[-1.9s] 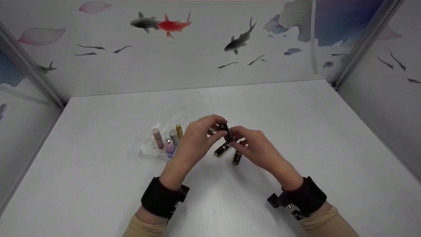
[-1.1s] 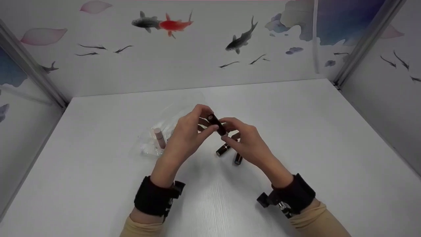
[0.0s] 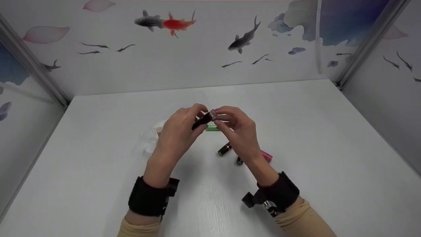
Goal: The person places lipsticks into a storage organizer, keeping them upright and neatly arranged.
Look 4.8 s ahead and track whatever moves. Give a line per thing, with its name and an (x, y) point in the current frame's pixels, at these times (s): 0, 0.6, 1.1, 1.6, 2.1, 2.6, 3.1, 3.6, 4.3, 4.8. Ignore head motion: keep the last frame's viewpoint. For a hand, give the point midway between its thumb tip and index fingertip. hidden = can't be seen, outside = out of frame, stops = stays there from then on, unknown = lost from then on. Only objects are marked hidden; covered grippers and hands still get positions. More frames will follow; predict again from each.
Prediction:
black lipstick with clear silver end: (205, 119) (187, 115) (173, 118) (170, 122) (170, 124) (169, 126) (169, 128) stops
left hand: (211, 120) (196, 115) (181, 117) (175, 121) (174, 124) (173, 128) (173, 126) (194, 122) (232, 144) (236, 162)
right hand: (218, 118) (200, 119) (187, 124) (183, 129) (183, 133) (182, 137) (190, 134) (219, 130) (247, 143) (247, 150)

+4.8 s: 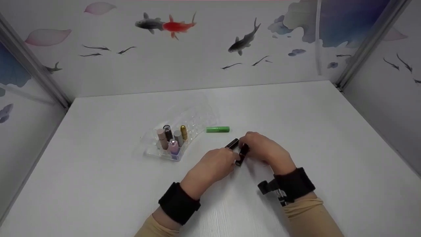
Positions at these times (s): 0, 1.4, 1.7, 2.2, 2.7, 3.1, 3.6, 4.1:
black lipstick with gold band: (242, 155) (222, 122) (208, 123) (197, 122) (191, 122) (191, 123) stops
left hand: (237, 164) (227, 118) (215, 118) (203, 118) (196, 120) (195, 121) (194, 125) (193, 125)
right hand: (247, 152) (229, 119) (219, 124) (207, 130) (200, 130) (199, 131) (200, 133) (208, 128)

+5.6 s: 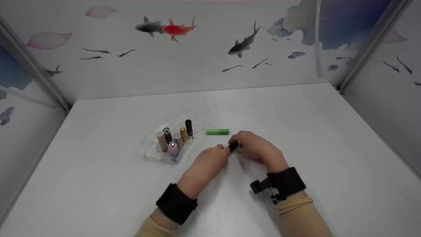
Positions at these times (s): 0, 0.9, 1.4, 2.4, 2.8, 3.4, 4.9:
black lipstick with gold band: (232, 147) (229, 145) (225, 133) (199, 121) (198, 121) (198, 124) hidden
left hand: (227, 157) (224, 149) (225, 134) (205, 120) (201, 121) (200, 121) (203, 123)
right hand: (237, 148) (235, 145) (229, 134) (208, 130) (206, 131) (206, 132) (216, 132)

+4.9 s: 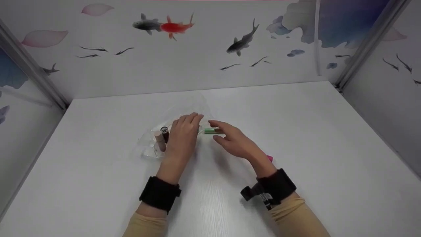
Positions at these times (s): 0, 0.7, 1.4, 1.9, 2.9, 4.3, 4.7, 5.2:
pink lipstick tube: (269, 159) (269, 159) (259, 156) (254, 151) (222, 124) (205, 111) (205, 111) hidden
left hand: (201, 122) (232, 139) (253, 155) (248, 149) (229, 122) (209, 112) (207, 116) (207, 118)
right hand: (215, 131) (244, 149) (265, 159) (257, 153) (226, 128) (213, 119) (212, 121) (212, 124)

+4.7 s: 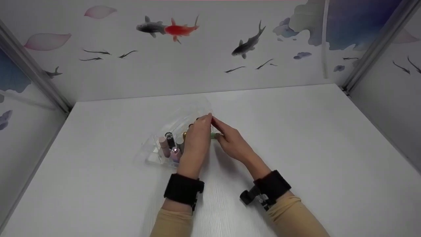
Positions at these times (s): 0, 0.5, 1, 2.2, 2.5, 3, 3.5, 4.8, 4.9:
green lip balm tube: (216, 136) (216, 136) (216, 136) (225, 136) (223, 137) (224, 145) (223, 138) (214, 117) (214, 118)
left hand: (212, 121) (212, 123) (212, 123) (226, 137) (222, 139) (217, 144) (224, 132) (218, 115) (218, 116)
right hand: (217, 125) (217, 129) (216, 130) (233, 139) (230, 142) (231, 146) (230, 143) (222, 122) (222, 123)

